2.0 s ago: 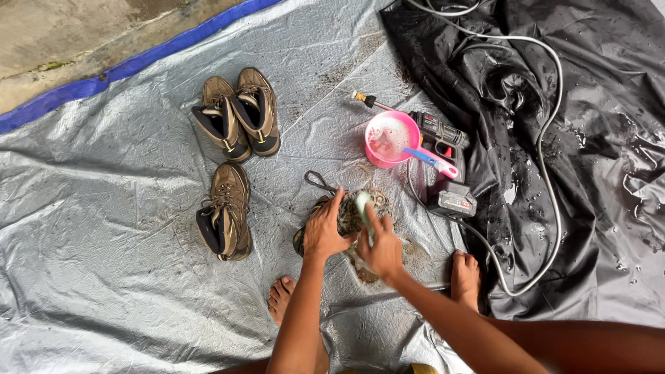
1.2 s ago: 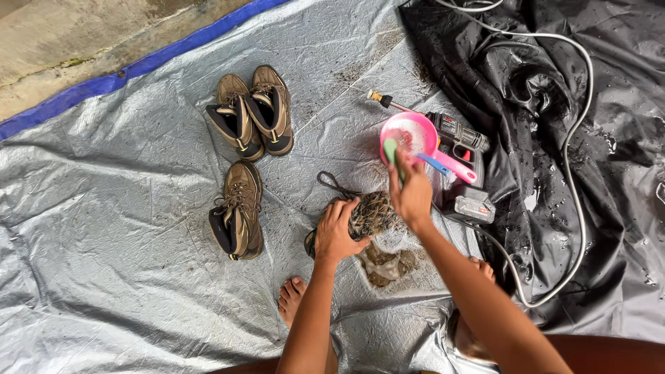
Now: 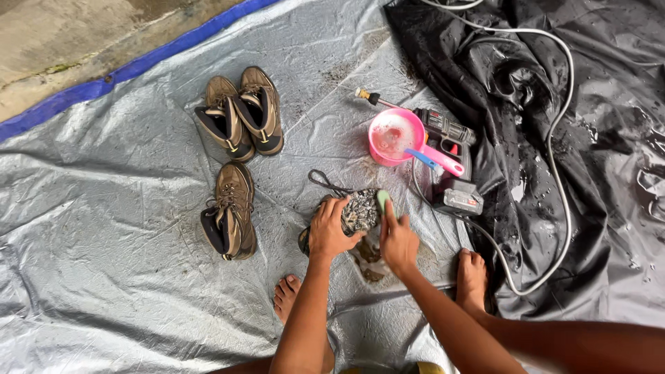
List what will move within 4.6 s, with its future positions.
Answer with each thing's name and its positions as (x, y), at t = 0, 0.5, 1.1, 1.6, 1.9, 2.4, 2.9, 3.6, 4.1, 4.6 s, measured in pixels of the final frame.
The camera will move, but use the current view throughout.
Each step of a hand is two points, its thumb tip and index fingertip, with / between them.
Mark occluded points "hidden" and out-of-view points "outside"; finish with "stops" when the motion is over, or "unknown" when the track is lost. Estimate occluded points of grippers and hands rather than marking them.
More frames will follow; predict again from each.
green scrub brush: (383, 203) (378, 221) (368, 215) (388, 192) (371, 211) (392, 198) (364, 212) (354, 211) (352, 188) (356, 222)
left hand: (360, 233)/(348, 199) (358, 235)/(348, 199) (357, 233)/(348, 200) (359, 235)/(349, 201) (358, 231)/(348, 200) (360, 237)/(349, 201) (357, 234)/(348, 200) (351, 236)/(340, 215) stops
right hand: (383, 216)/(387, 200) (373, 236)/(381, 222) (365, 234)/(368, 214) (383, 203)/(389, 190) (368, 226)/(374, 210) (388, 210)/(392, 197) (364, 231)/(364, 212) (355, 231)/(351, 211) (353, 201)/(351, 184) (359, 240)/(354, 220)

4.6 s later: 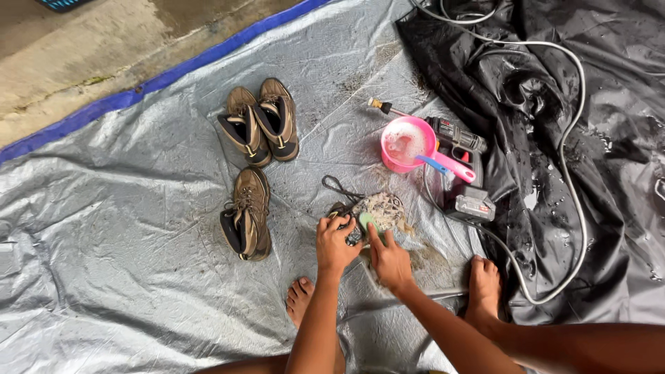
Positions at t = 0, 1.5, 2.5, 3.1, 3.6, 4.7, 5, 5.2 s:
green scrub brush: (368, 224) (364, 219) (370, 189) (375, 204) (381, 225) (389, 191) (372, 222) (371, 195)
right hand: (371, 242)/(366, 222) (361, 236)/(361, 216) (369, 196)/(370, 184) (372, 216)/(375, 200) (373, 241)/(383, 222) (386, 203)/(388, 187) (368, 240)/(371, 220) (369, 206)/(371, 189)

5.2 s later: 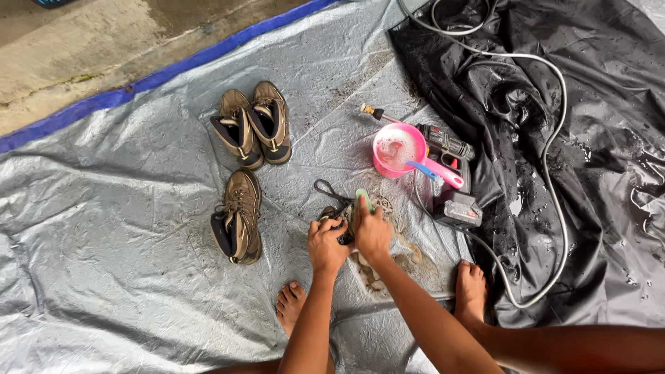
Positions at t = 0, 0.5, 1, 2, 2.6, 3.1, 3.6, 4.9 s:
green scrub brush: (363, 201) (371, 227) (376, 201) (381, 218) (373, 231) (388, 199) (373, 201) (378, 229)
right hand: (361, 212)/(362, 195) (367, 245)/(371, 224) (372, 215)/(376, 199) (376, 229)/(381, 215) (368, 243)/(377, 224) (382, 209)/(387, 197) (369, 211)/(373, 199) (370, 243)/(380, 225)

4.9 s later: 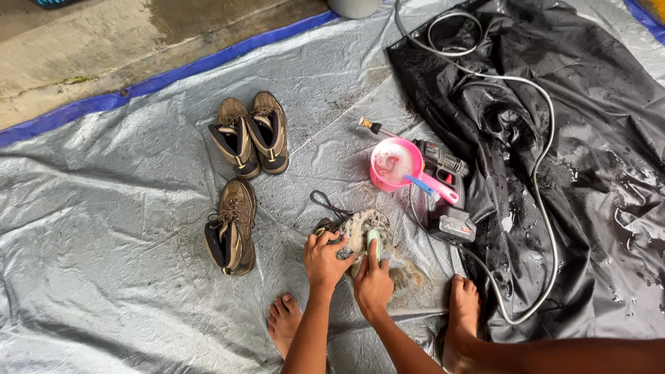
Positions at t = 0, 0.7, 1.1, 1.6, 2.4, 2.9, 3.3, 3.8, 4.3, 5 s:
green scrub brush: (373, 243) (366, 245) (388, 215) (364, 223) (387, 216) (375, 239) (396, 221) (380, 222) (357, 252) (358, 248)
right hand: (365, 258)/(375, 240) (357, 258)/(368, 240) (382, 221)/(388, 210) (360, 234)/(366, 217) (382, 224)/(386, 212) (369, 253)/(376, 236) (386, 231)/(392, 219) (375, 232)/(381, 220) (351, 266)/(357, 248) (351, 263)/(358, 244)

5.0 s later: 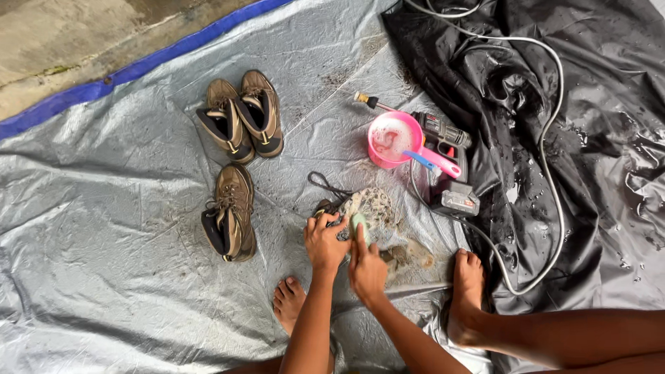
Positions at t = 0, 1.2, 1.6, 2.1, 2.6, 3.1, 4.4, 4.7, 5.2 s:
green scrub brush: (359, 228) (345, 196) (361, 217) (370, 195) (380, 185) (361, 214) (382, 190) (366, 213) (380, 196)
left hand: (350, 233)/(348, 220) (348, 235)/(339, 220) (349, 237)/(340, 217) (351, 237)/(341, 219) (350, 235)/(339, 217) (349, 232)/(340, 218) (351, 236)/(338, 220) (351, 232)/(340, 219) (362, 228)/(361, 196)
right hand: (353, 243)/(360, 223) (345, 212)/(341, 191) (362, 235)/(361, 213) (365, 206)/(369, 192) (376, 193)/(380, 182) (358, 228)/(359, 208) (374, 201)/(379, 188) (359, 231)/(364, 210) (374, 210)/(378, 191)

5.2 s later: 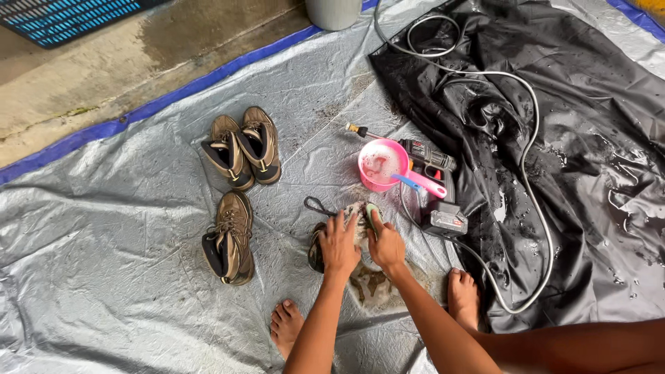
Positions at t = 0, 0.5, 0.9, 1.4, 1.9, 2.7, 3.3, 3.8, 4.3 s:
green scrub brush: (373, 216) (378, 170) (378, 169) (369, 175) (367, 196) (360, 195) (365, 241) (363, 187) (371, 230)
soapy hiking boot: (346, 234) (352, 241) (353, 247) (352, 234) (356, 230) stops
left hand: (357, 247)/(354, 217) (340, 224)/(326, 208) (337, 251)/(357, 222) (364, 250)/(342, 222) (368, 256)/(342, 218) (376, 266)/(342, 226) (360, 267)/(352, 235) (376, 265)/(356, 236) (366, 267)/(356, 238)
right hand: (368, 230)/(371, 212) (377, 190)/(379, 172) (380, 184)/(378, 181) (367, 185)/(368, 170) (369, 212)/(365, 191) (361, 211)/(358, 187) (363, 260)/(362, 238) (365, 203)/(363, 181) (372, 248)/(368, 227)

